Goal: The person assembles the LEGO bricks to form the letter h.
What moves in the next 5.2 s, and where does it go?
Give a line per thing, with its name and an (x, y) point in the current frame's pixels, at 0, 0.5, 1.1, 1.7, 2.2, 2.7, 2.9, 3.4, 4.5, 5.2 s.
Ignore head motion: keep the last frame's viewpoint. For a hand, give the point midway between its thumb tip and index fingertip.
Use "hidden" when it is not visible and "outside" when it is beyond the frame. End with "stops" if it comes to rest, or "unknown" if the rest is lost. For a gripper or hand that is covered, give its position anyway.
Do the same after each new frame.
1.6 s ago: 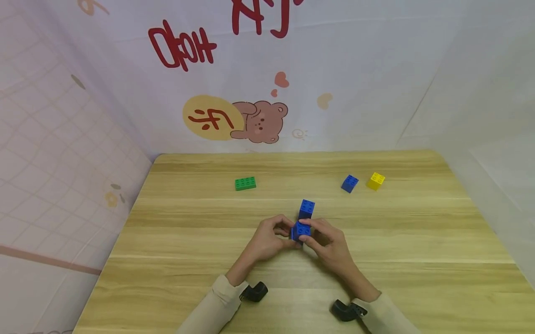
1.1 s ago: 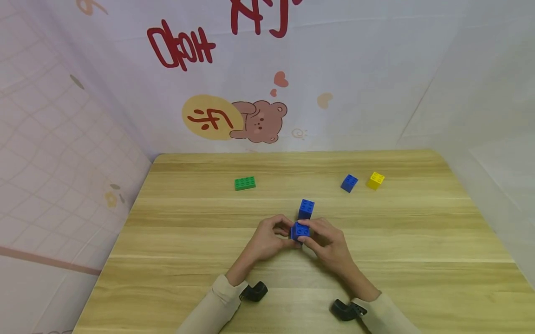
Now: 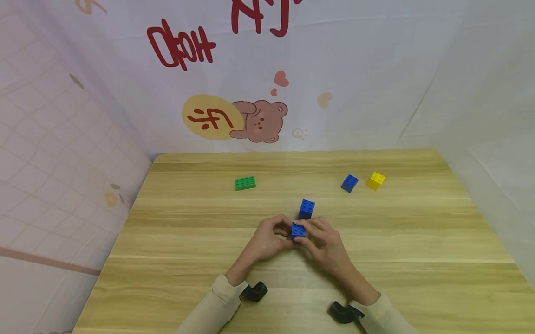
blue square brick: (298, 230) (298, 231) (297, 229) (285, 215) (282, 206) (282, 202) stops
blue square brick: hidden hidden (297, 239) (286, 225) (283, 216) stops
left hand: (298, 239) (298, 239) (296, 239) (283, 227) (281, 218) (283, 213) (281, 212) (267, 201) (244, 182) (247, 184)
right hand: (296, 233) (296, 233) (312, 227) (312, 214) (308, 211) (305, 207) stops

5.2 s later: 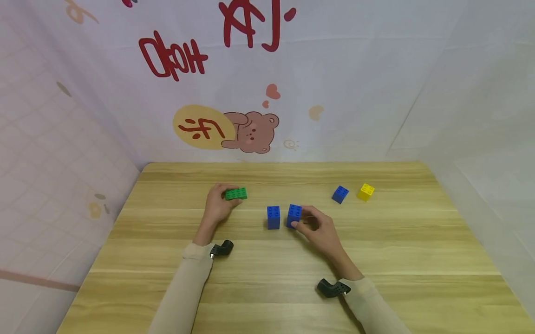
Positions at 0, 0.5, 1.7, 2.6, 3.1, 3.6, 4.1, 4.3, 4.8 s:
flat green brick: (236, 194) (237, 197) (252, 198) (267, 201) (274, 205) (279, 208) stops
left hand: (238, 195) (240, 199) (255, 201) (271, 203) (278, 208) (282, 211) stops

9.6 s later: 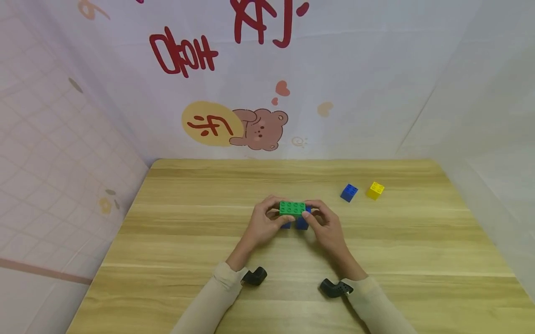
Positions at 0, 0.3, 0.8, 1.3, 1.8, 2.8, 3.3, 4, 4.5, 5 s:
blue square brick: (349, 192) (349, 192) (349, 192) (349, 192) (347, 193) (348, 192) (347, 194) (330, 202) (323, 203) (316, 205)
right hand: (303, 210) (304, 210) (308, 211) (328, 204) (351, 194) (350, 189) (350, 190) (332, 199) (324, 200) (319, 200)

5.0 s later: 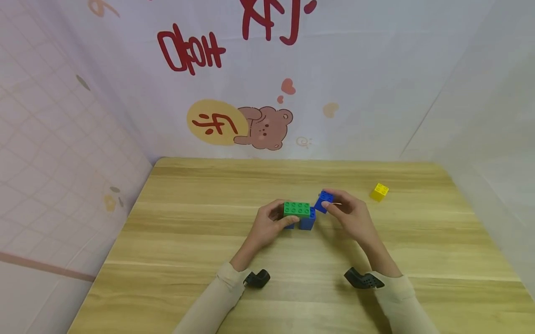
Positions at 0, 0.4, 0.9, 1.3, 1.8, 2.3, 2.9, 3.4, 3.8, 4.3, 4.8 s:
blue square brick: (324, 201) (319, 201) (320, 196) (319, 196) (310, 198) (308, 198) (308, 198) (299, 197) (297, 197) stops
right hand: (325, 197) (319, 198) (320, 194) (319, 195) (311, 196) (309, 196) (309, 195) (300, 195) (297, 195) (293, 196) (292, 196)

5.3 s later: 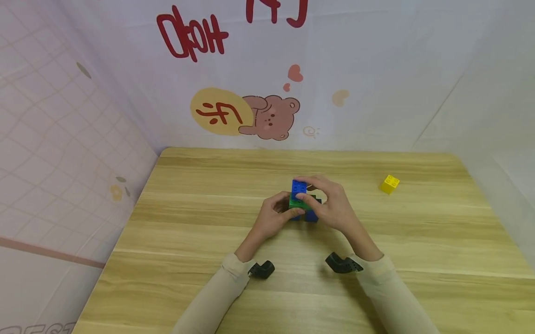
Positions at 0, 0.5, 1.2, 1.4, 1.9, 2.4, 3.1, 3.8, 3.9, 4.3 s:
right hand: (297, 189) (295, 190) (295, 191) (296, 189) (301, 187) (298, 189) (296, 195) (296, 196) (299, 195) (323, 183)

